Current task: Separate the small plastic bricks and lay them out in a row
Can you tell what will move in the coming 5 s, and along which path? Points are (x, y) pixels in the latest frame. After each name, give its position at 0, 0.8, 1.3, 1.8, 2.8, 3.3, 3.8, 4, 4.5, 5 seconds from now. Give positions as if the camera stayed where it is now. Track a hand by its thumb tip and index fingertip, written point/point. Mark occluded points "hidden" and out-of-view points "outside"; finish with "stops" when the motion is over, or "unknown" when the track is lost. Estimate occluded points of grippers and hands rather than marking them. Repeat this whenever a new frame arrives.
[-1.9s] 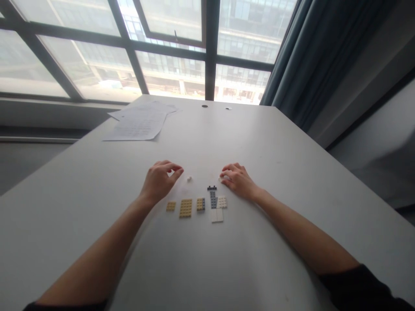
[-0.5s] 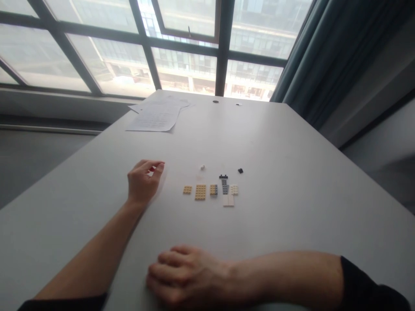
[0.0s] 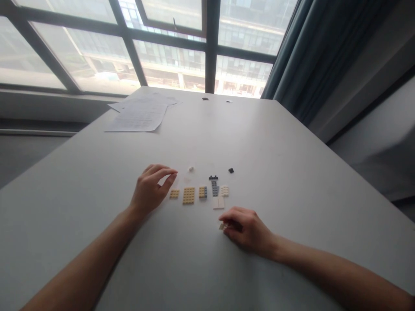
small white brick: (191, 169) (191, 169) (191, 169) (191, 169) (191, 168) (220, 162) (222, 171) stops
small cream brick: (222, 226) (231, 217) (225, 179) stops
small black square brick: (231, 170) (231, 170) (231, 170) (231, 170) (231, 170) (231, 170) (231, 169) (232, 171) (233, 182) (232, 182)
left hand: (174, 175)/(177, 174) (174, 180)/(176, 179) (175, 182)/(178, 181) (175, 183)/(177, 182) (190, 171)/(188, 169) (220, 163)/(220, 166) (222, 173)/(220, 174) (217, 168)/(215, 170) (180, 168)/(180, 169) (171, 172)/(172, 174)
right hand: (228, 230)/(220, 225) (233, 220)/(231, 216) (228, 177)/(225, 178) (226, 179)/(223, 178) (236, 177)/(232, 174) (238, 173)/(233, 170) (231, 170)/(231, 168) (231, 172)/(231, 169) (238, 179)/(230, 182) (235, 184)/(231, 183)

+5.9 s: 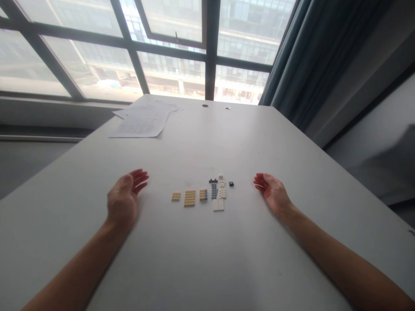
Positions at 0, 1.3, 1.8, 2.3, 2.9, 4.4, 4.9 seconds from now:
small white brick: (221, 177) (221, 177) (244, 176) (264, 175) stops
small cream brick: (222, 184) (222, 184) (222, 184) (222, 184) (223, 183) (276, 176) (276, 177)
left hand: (131, 174)/(142, 172) (159, 183)/(163, 180) (161, 185)/(165, 181) (161, 185)/(164, 182) (160, 185)/(165, 183) stops
right hand: (264, 174)/(258, 176) (238, 182)/(234, 174) (240, 172)/(237, 174) (266, 174)/(263, 175) (230, 187)/(222, 185) (281, 179)/(274, 174) (280, 180)/(272, 173)

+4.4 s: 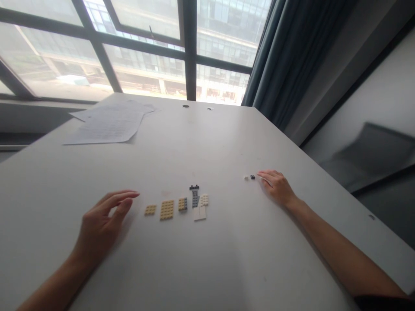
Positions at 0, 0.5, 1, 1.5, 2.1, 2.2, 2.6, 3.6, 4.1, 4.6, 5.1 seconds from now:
tan and gray plate: (183, 204) (183, 204) (183, 204) (183, 204) (183, 204) (183, 204) (182, 205) (245, 190) stops
gray studded plate: (195, 202) (195, 202) (196, 202) (233, 191) (253, 185) stops
smooth white tile: (196, 214) (196, 214) (196, 214) (196, 214) (196, 214) (196, 214) (196, 214) (196, 214) (204, 212) (255, 207) (259, 200)
smooth white tile: (202, 213) (202, 213) (202, 213) (202, 213) (202, 213) (202, 213) (202, 213) (202, 213) (209, 214) (260, 208) (263, 198)
left hand: (131, 201)/(136, 198) (132, 200)/(138, 198) (133, 203)/(139, 200) (135, 202)/(140, 199) (136, 202)/(140, 199) (136, 203)/(141, 199) (135, 204)/(141, 200) (136, 204)/(140, 199) (203, 235)/(207, 217) (261, 232)/(259, 213) (236, 240)/(241, 217)
right hand: (263, 180)/(257, 176) (262, 181)/(255, 175) (181, 234)/(191, 204) (231, 212)/(231, 195) (257, 200)/(254, 187) (252, 201)/(250, 188) (175, 235)/(177, 208) (245, 205)/(244, 190) (206, 240)/(206, 215) (264, 209)/(259, 207) (264, 205)/(258, 199)

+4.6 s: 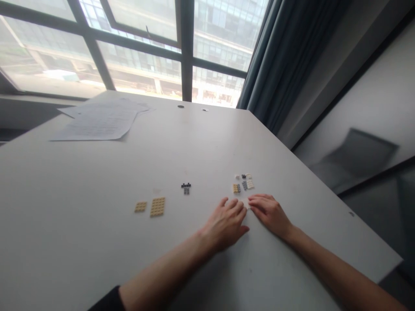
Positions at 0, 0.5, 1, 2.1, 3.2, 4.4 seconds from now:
large tan plate: (158, 206) (158, 206) (154, 206) (225, 193) hidden (224, 195)
narrow black piece: (186, 186) (186, 186) (186, 186) (184, 186) hidden (226, 176)
smooth white tile: (245, 205) (249, 197) (246, 200) hidden (251, 196) (247, 199)
smooth white tile: (249, 206) (253, 196) stops
left hand: (250, 229)/(248, 211) (225, 236)/(230, 214) (141, 247)/(150, 210) (209, 221)/(210, 187) (238, 194)/(235, 175) outside/(163, 252)
right hand: (254, 207)/(249, 205) (254, 203)/(248, 197) (133, 258)/(147, 209) (224, 237)/(222, 194) (251, 216)/(248, 193) outside/(187, 250)

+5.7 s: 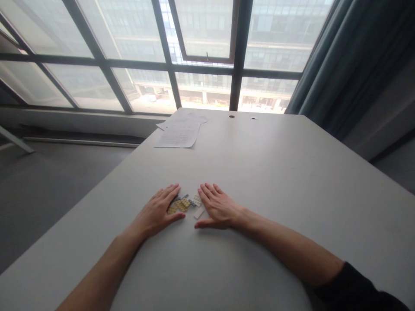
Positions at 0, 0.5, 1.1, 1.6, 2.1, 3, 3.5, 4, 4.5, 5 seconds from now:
large tan plate: (178, 206) (163, 210) (160, 208) (157, 206) (157, 206) (158, 204) (188, 200) (214, 196) (237, 192) (234, 191)
tan and gray plate: (185, 203) (179, 200) (172, 196) (172, 196) (172, 196) (172, 196) (218, 191) (231, 191) (244, 190) (248, 190)
narrow black piece: hidden (167, 195) (202, 191) (232, 187) stops
gray studded plate: (193, 202) hidden hidden (159, 196) (159, 196) (159, 196) (186, 192) (212, 188) (237, 185) (237, 184)
left hand: (183, 213)/(180, 188) (171, 206)/(167, 185) (177, 204)/(174, 186) (129, 185)/(134, 174) (206, 293)/(208, 209) (169, 206)/(158, 181) (224, 201)/(225, 183) (243, 182)/(243, 172) (240, 198)/(238, 177) (226, 192)/(228, 185)
right hand: (195, 231)/(198, 192) (176, 218)/(183, 180) (176, 196)/(179, 180) (281, 199)/(265, 200) outside/(298, 215) (279, 256)/(269, 239) (234, 228)/(239, 189) (231, 205)/(238, 175) (237, 208)/(235, 176) (244, 201)/(242, 180)

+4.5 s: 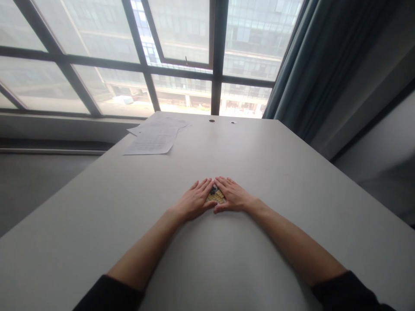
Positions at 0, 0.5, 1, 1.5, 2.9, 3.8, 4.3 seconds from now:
large tan plate: (213, 198) (211, 196) (212, 199) (212, 199) (212, 211) (214, 215) (217, 216)
left hand: (217, 203)/(215, 182) (202, 199)/(205, 191) (205, 200)/(209, 194) (206, 195)/(209, 194) (203, 212)/(206, 207) (210, 220)/(212, 219) (213, 229)/(217, 227)
right hand: (214, 214)/(213, 181) (221, 206)/(220, 185) (230, 204)/(227, 192) (234, 206)/(231, 196) (218, 214)/(219, 212) (218, 215)/(218, 210) (219, 217)/(218, 206)

